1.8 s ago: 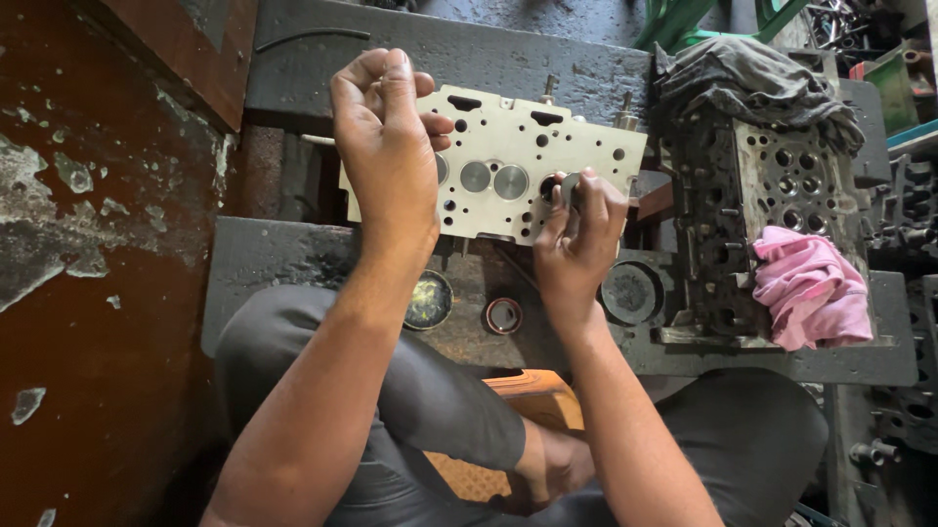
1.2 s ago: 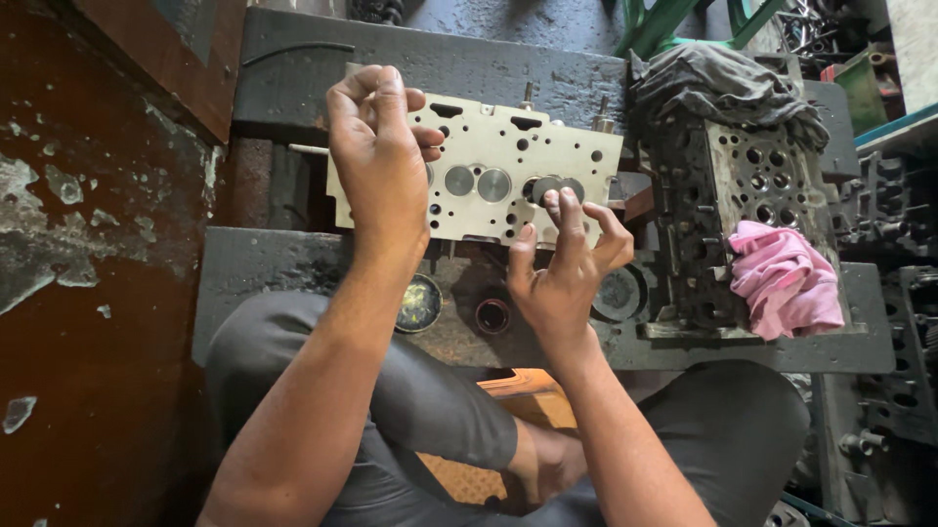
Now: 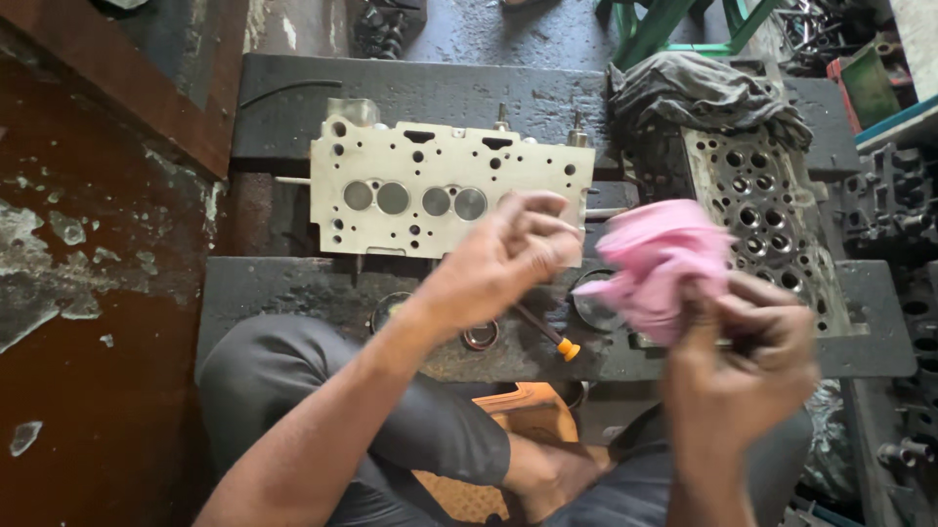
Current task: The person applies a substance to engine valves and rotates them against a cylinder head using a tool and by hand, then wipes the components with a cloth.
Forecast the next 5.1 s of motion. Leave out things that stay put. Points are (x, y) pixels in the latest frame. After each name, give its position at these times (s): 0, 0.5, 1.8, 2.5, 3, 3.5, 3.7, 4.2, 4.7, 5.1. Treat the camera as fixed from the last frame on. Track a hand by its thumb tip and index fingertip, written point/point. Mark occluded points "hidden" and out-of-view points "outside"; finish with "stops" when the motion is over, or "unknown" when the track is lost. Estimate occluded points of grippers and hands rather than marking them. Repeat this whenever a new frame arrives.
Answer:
pink cloth: (660, 266) (547, 252) (530, 269) (520, 250) (519, 245) (516, 235) (519, 225) (517, 244) (535, 259) (496, 308)
left hand: (558, 239)/(560, 208) (529, 202)/(550, 209) (431, 137)/(435, 153) (431, 137)/(436, 154) (432, 143)/(437, 156) (436, 143)/(442, 159) (437, 144)/(443, 157) (502, 190)/(494, 187) (500, 214)/(538, 280) (450, 176)/(489, 241)
right hand: (700, 292)/(723, 310) (608, 316)/(604, 294) (516, 284)/(517, 255) (511, 267)/(505, 239) (507, 270)/(509, 227) (506, 261)/(506, 237) (512, 256)/(511, 226) (513, 275)/(510, 255) (497, 332)/(522, 264) (495, 391)/(481, 369)

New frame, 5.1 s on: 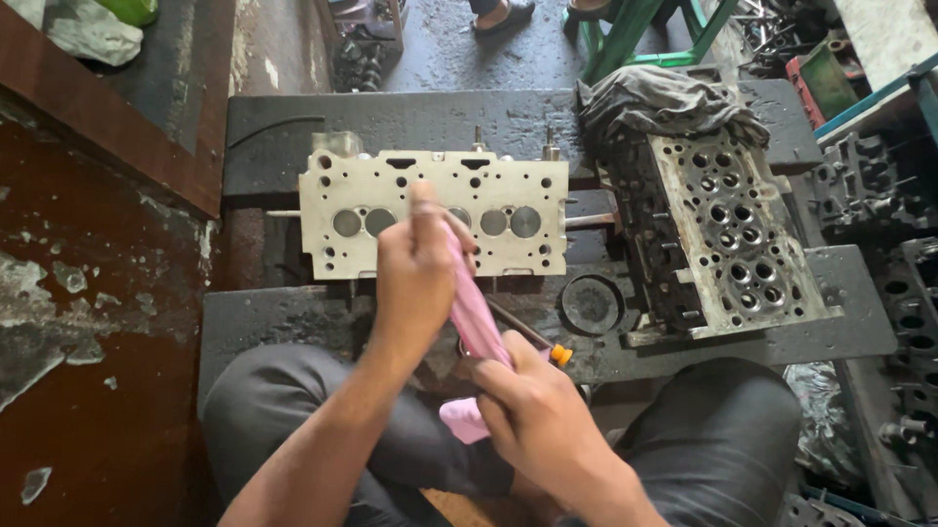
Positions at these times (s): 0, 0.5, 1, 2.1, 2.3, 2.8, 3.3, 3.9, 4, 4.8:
pink cloth: (472, 315) (529, 328) (538, 327) (492, 253) (483, 248) (493, 242) (495, 237) (552, 333) (556, 342) (596, 488)
left hand: (423, 194)/(468, 252) (555, 279)/(545, 266) (497, 240)/(487, 228) (442, 189)/(436, 196) (446, 190)/(437, 196) (447, 196)/(442, 203) (460, 201)/(453, 206) (550, 354)/(581, 291) (550, 361)/(585, 298) (602, 520)/(585, 492)
right hand: (487, 396)/(471, 376) (532, 357)/(530, 319) (543, 309)/(531, 299) (482, 281)/(486, 246) (478, 276)/(484, 246) (488, 277)/(490, 250) (489, 273)/(489, 250) (536, 352)/(526, 324) (535, 362)/(531, 335) (553, 359)/(566, 341)

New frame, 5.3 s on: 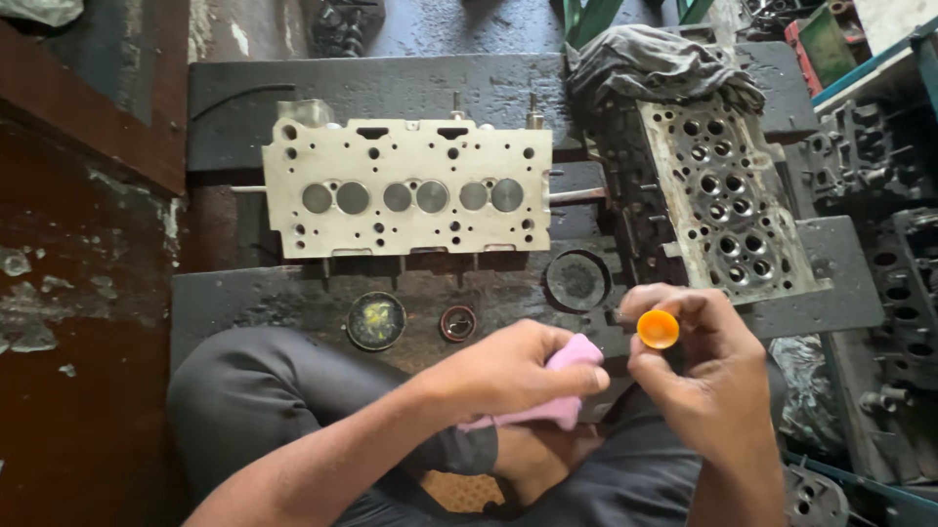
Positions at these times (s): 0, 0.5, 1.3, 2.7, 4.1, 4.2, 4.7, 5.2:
pink cloth: (560, 384) (593, 311) (581, 349) (773, 235) (692, 225) stops
lapping stick with orange suction cup: (658, 331) (641, 362) (609, 421) (835, 279) (504, 214) (503, 209) (504, 203) (498, 198)
left hand: (601, 378)/(592, 385) (615, 366)/(617, 342) (585, 353)/(601, 355) (549, 299)/(576, 274) (337, 129)/(332, 116) (327, 121)/(323, 105) (333, 120)/(333, 106) (343, 125)/(344, 111)
right hand: (629, 343)/(650, 313) (618, 371)/(621, 338) (632, 384)/(600, 395) (762, 235)/(825, 211) (476, 216)/(478, 202) (475, 215)/(479, 200) (467, 204)/(479, 190) (469, 205)/(474, 192)

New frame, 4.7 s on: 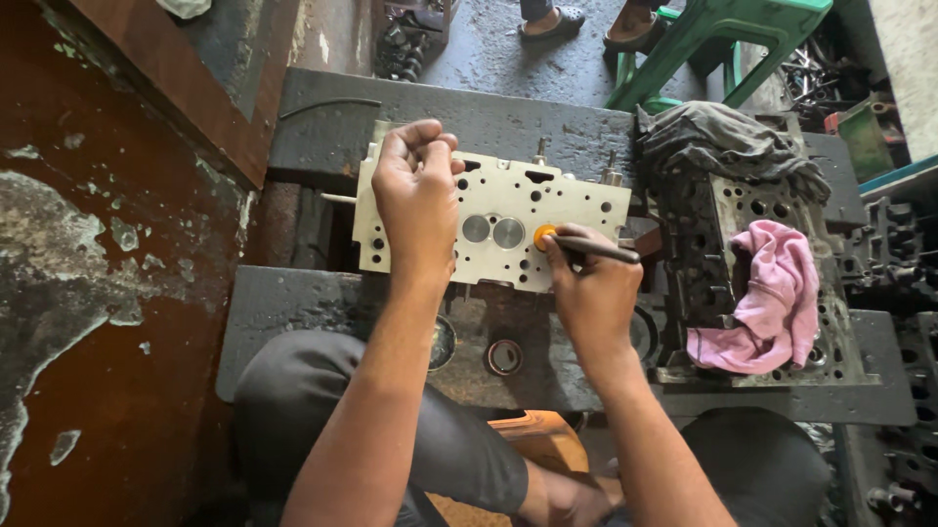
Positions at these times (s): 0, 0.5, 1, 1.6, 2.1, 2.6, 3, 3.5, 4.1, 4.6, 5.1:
left hand: (438, 140)/(440, 127) (447, 146)/(449, 133) (464, 148)/(464, 135) (459, 149)/(462, 135) (460, 150)/(463, 136) (460, 154)/(462, 140) (470, 154)/(471, 143) (614, 252)/(591, 184) (656, 180)/(626, 70) (709, 323)/(666, 221) (629, 172)/(614, 81)
right hand: (544, 239)/(557, 228) (547, 241)/(553, 229) (569, 254)/(575, 218) (614, 255)/(611, 234) (600, 251)/(595, 239) (591, 244)/(582, 229) (596, 213)/(599, 249) (664, 157)/(617, 182) (659, 201)/(647, 141) (687, 160)/(669, 109) (631, 217)/(613, 163)

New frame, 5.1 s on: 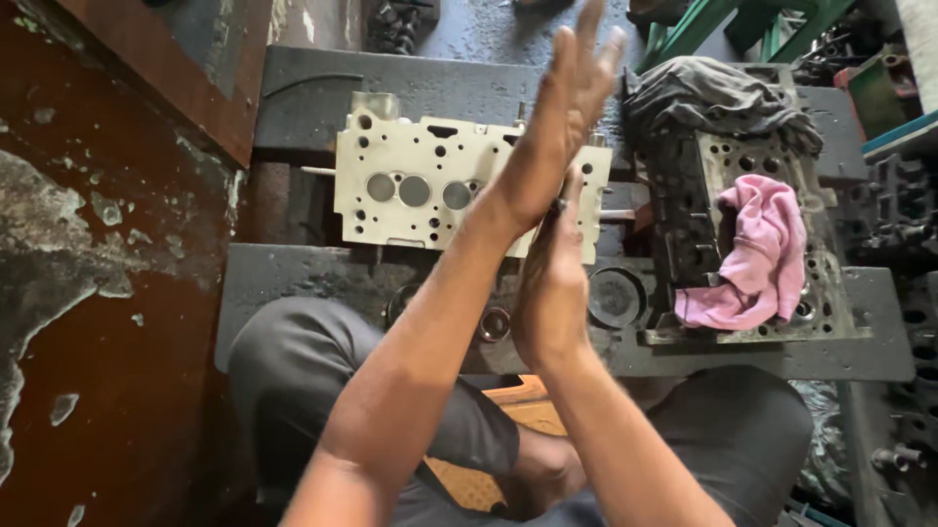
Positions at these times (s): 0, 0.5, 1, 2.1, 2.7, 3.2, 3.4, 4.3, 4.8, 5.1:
lapping stick with orange suction cup: (561, 205) (542, 205) (566, 200) (590, 209) (590, 199) (581, 202) (554, 199) (572, 199) (581, 194) (529, 205)
left hand: (606, 118)/(593, 26) (628, 186)/(597, 72) (671, 275)/(615, 153) (635, 98)/(590, 9) (675, 290)/(615, 183) (590, 102)/(577, 26) (627, 208)/(603, 110) (682, 282)/(628, 168) (651, 325)/(602, 215) (419, 89)/(430, 74)
right hand: (617, 170)/(603, 119) (645, 125)/(637, 87) (697, 82)/(696, 35) (622, 185)/(608, 138) (694, 83)/(685, 38) (625, 171)/(598, 127) (663, 129)/(666, 85) (690, 221)/(639, 142) (727, 78)/(692, 44) (621, 135)/(587, 187)

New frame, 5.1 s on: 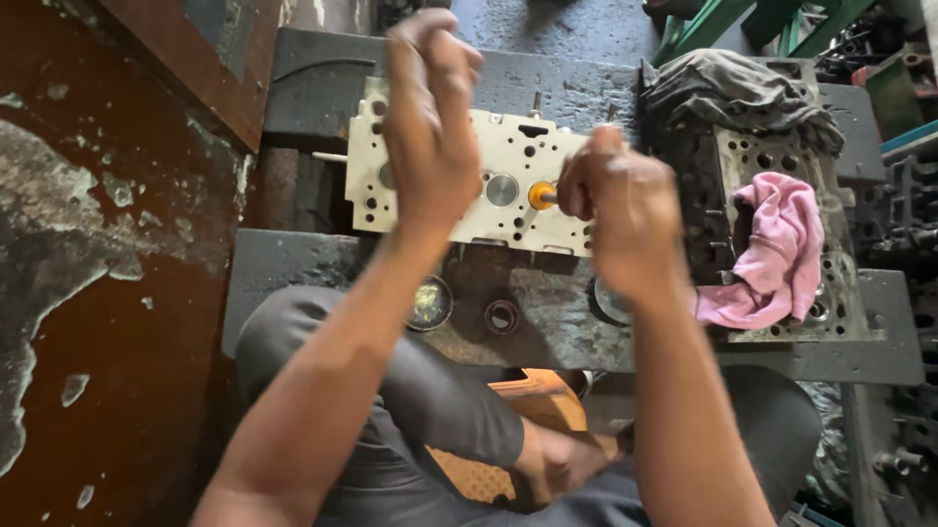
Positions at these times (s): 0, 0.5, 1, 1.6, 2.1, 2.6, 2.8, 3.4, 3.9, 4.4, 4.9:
lapping stick with orange suction cup: (557, 196) (566, 191) (586, 183) (586, 198) (620, 193) (604, 187) (625, 208) (628, 198) (573, 201) (606, 181) (582, 207)
left hand: (450, 75)/(460, 61) (406, 79)/(439, 76) (617, 87)/(611, 7) (706, 248)/(661, 131) (710, 279)/(656, 160) (677, 193)/(625, 84) (647, 146)/(623, 56) (706, 277)/(663, 170) (631, 156)/(617, 85) (622, 119)/(602, 45) (603, 82)/(604, 15)
right hand: (654, 128)/(616, 180) (605, 113)/(612, 187) (633, 171)/(595, 129) (696, 99)/(709, 56) (694, 93)/(724, 42) (684, 130)/(693, 84) (647, 159)/(638, 113) (737, 72)/(732, 30) (666, 134)/(649, 90) (646, 162)/(638, 115) (621, 190)/(603, 148)

